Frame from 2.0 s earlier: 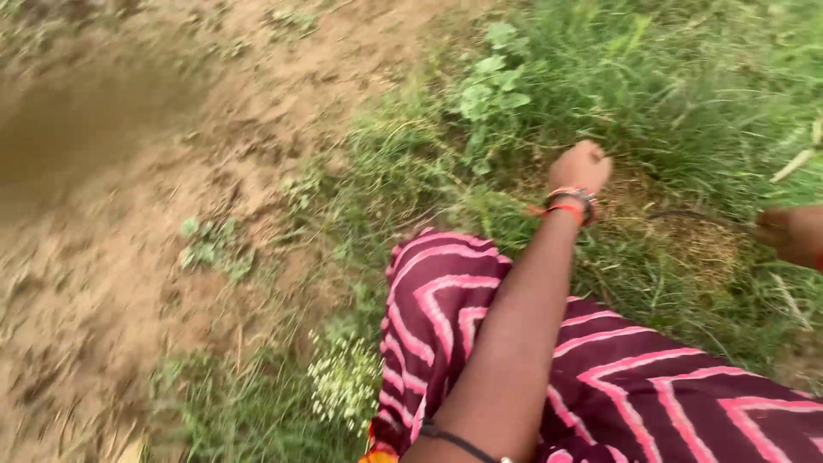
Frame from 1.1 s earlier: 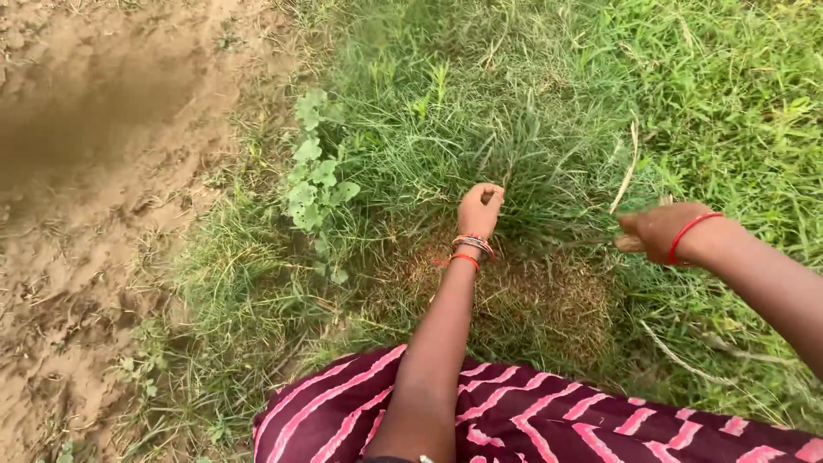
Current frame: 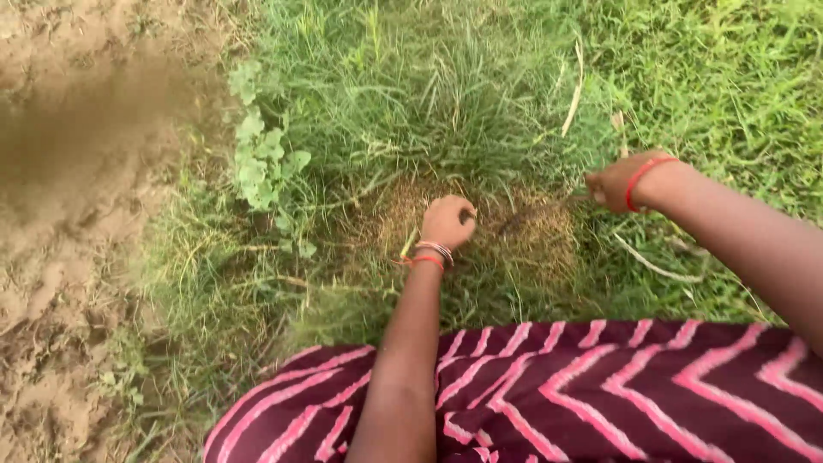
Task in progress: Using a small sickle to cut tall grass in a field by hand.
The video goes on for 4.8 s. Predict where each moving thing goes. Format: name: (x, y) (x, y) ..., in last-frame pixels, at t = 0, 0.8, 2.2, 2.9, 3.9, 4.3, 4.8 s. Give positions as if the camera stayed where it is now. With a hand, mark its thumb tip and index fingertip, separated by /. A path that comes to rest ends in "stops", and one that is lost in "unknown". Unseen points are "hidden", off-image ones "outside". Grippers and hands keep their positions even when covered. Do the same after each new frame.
small sickle with wooden handle: (561, 201) (586, 191) (548, 217) (494, 211) (482, 220) stops
left hand: (470, 214)/(470, 208) (385, 143)/(372, 143) (462, 192)/(454, 169) (471, 194)/(443, 183) (454, 174)/(457, 168) stops
right hand: (604, 199)/(597, 189) (631, 235)/(619, 215) (588, 263)/(573, 235) (514, 246)/(508, 224) (492, 257)/(493, 240) stops

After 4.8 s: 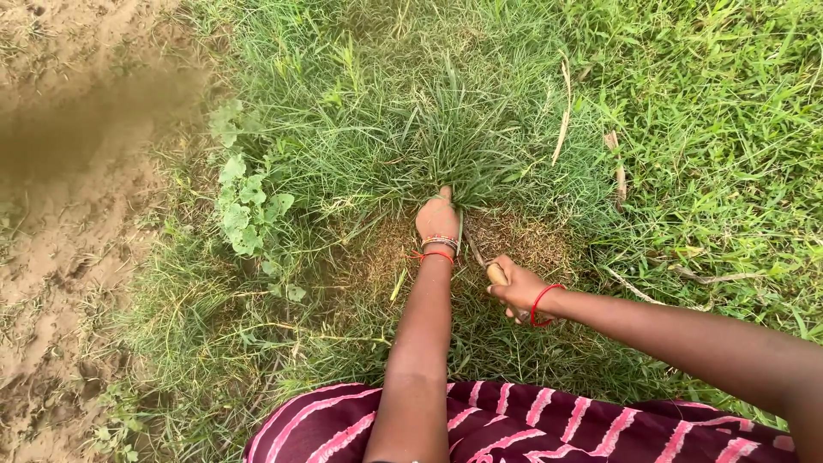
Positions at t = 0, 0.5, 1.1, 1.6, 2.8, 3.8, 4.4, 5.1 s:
small sickle with wooden handle: (476, 252) (476, 249) (518, 243) (519, 235) (476, 229) (530, 227) (475, 229) (485, 236)
bunch of green grass: hidden hidden (443, 192) (441, 201) (438, 191) (389, 205) (409, 181) (411, 187)
left hand: (447, 203)/(445, 197) (446, 208)/(445, 199) (447, 212)/(440, 203) (449, 216)/(439, 209) (445, 202)/(435, 204) (418, 222)/(395, 229) (442, 196)/(402, 196) (420, 201)/(399, 196)
right hand: (487, 290)/(489, 273) (491, 288)/(491, 266) (551, 296)/(543, 272) (552, 280)/(543, 253) (507, 266)/(500, 249) (558, 271)/(553, 244) (503, 267)/(501, 253) (507, 270)/(509, 258)

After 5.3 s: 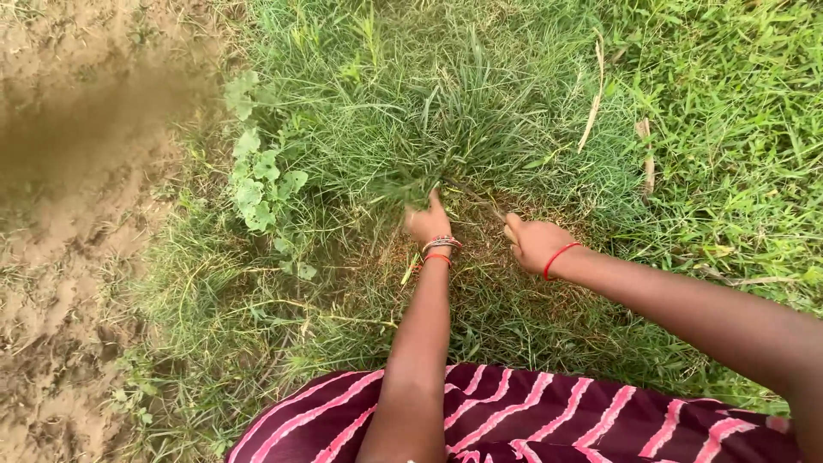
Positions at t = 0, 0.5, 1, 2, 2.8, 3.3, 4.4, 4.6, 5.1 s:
small sickle with wooden handle: (494, 212) (488, 213) (487, 209) (506, 242) (499, 319) (516, 220) (470, 231) stops
bunch of green grass: (409, 190) (400, 188) (406, 177) (416, 162) (381, 150) (374, 212) (403, 221) stops
left hand: (435, 189)/(418, 201) (433, 175)/(411, 201) (436, 179)/(404, 189) (425, 193)/(410, 180) (403, 167)/(386, 165) (409, 218)/(395, 231) (426, 240)/(411, 245) (423, 243)/(404, 243) (419, 240)/(401, 240)
right hand: (514, 245)/(517, 234) (506, 245)/(509, 235) (507, 247)/(508, 232) (543, 290)/(543, 272) (543, 347)/(541, 340) (572, 273)/(550, 241) (607, 258)/(590, 236) (664, 329)/(643, 312) (669, 352)/(656, 337)

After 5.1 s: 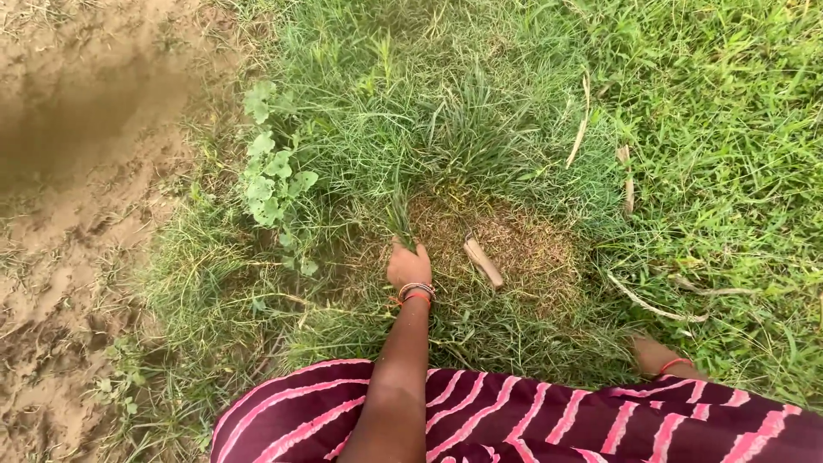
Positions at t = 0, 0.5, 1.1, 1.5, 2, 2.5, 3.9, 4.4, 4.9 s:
right hand: (652, 368)/(639, 354) (650, 361)/(645, 350) (654, 358)/(662, 338) (654, 351)/(644, 346) (651, 346)/(637, 339) (657, 351)/(644, 342) (662, 369)/(668, 357) (666, 366)/(669, 348) (662, 384)/(650, 361)

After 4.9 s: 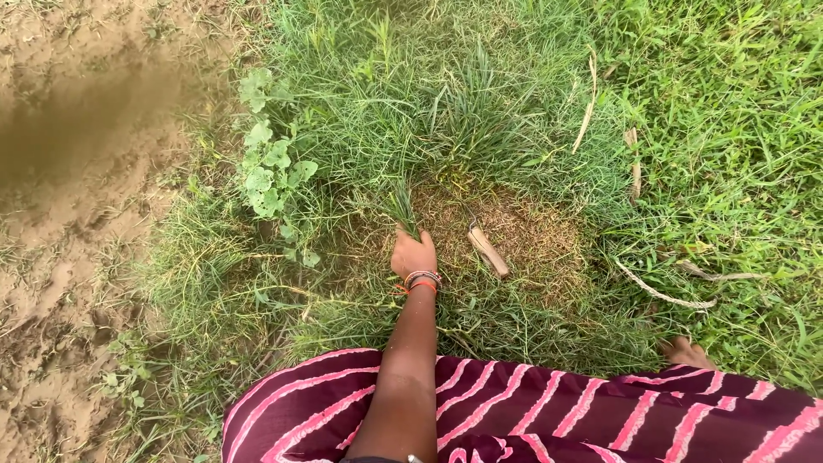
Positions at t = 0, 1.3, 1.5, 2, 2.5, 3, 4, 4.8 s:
small sickle with wooden handle: (471, 225) (471, 225) (477, 224) (544, 187) (520, 197) (484, 197) (514, 241) (469, 210)
bunch of green grass: (405, 211) (411, 207) (392, 213) (355, 209) (395, 186) (415, 164) (394, 164) (402, 166)
left hand: (421, 232)/(406, 229) (428, 228)/(412, 228) (415, 223)/(404, 229) (369, 202)/(376, 213) (422, 200)/(409, 208) (452, 185)/(423, 193) (419, 181)/(405, 187) (437, 187)/(401, 193)
right hand: (665, 367)/(654, 345) (598, 232)/(588, 205) (502, 266)/(505, 248) (563, 228)/(565, 208) (546, 248)/(544, 211) (506, 237)/(500, 211) (552, 284)/(541, 258) (500, 248)/(495, 223)

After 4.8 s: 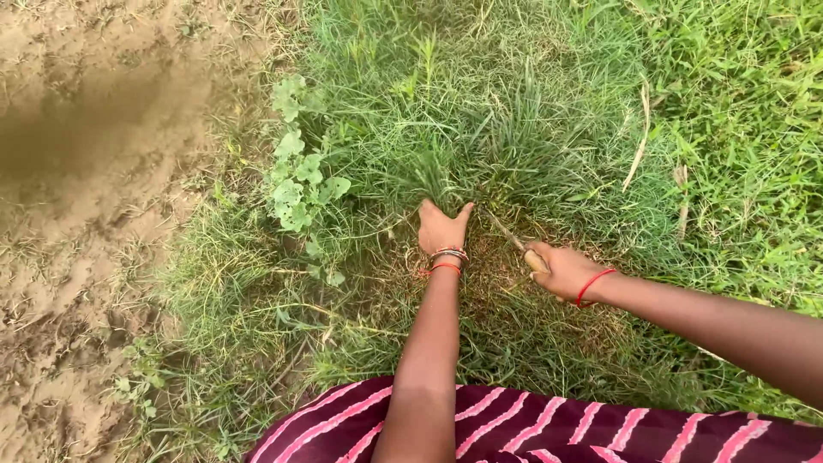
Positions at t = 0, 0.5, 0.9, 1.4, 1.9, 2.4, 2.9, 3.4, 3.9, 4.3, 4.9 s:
small sickle with wooden handle: (508, 234) (486, 233) (485, 242) (506, 249) (505, 228) (478, 233) (490, 248) (505, 238) (482, 205) (455, 212) (456, 219)
bunch of green grass: (435, 180) (438, 171) (442, 172) (438, 179) (409, 198) (429, 181) (434, 178) (348, 219) (379, 215) (400, 191) (406, 190)
left hand: (470, 204)/(431, 207) (458, 203)/(435, 203) (450, 208)/(438, 207) (449, 212)/(436, 213) (438, 204)/(418, 225) (447, 208)/(427, 210) (440, 214)/(429, 213) (381, 221)/(376, 237) (411, 220)/(405, 232) (426, 205)/(405, 216) (422, 209)/(413, 218)
right hand: (535, 274)/(529, 247) (500, 266)/(496, 243) (506, 281)/(501, 255) (536, 297)/(534, 278) (527, 263)/(522, 244) (497, 268)/(495, 251) (516, 290)/(514, 273) (535, 272)/(538, 263) (515, 243)/(514, 229) (484, 251)/(482, 233) (481, 259)/(478, 237)

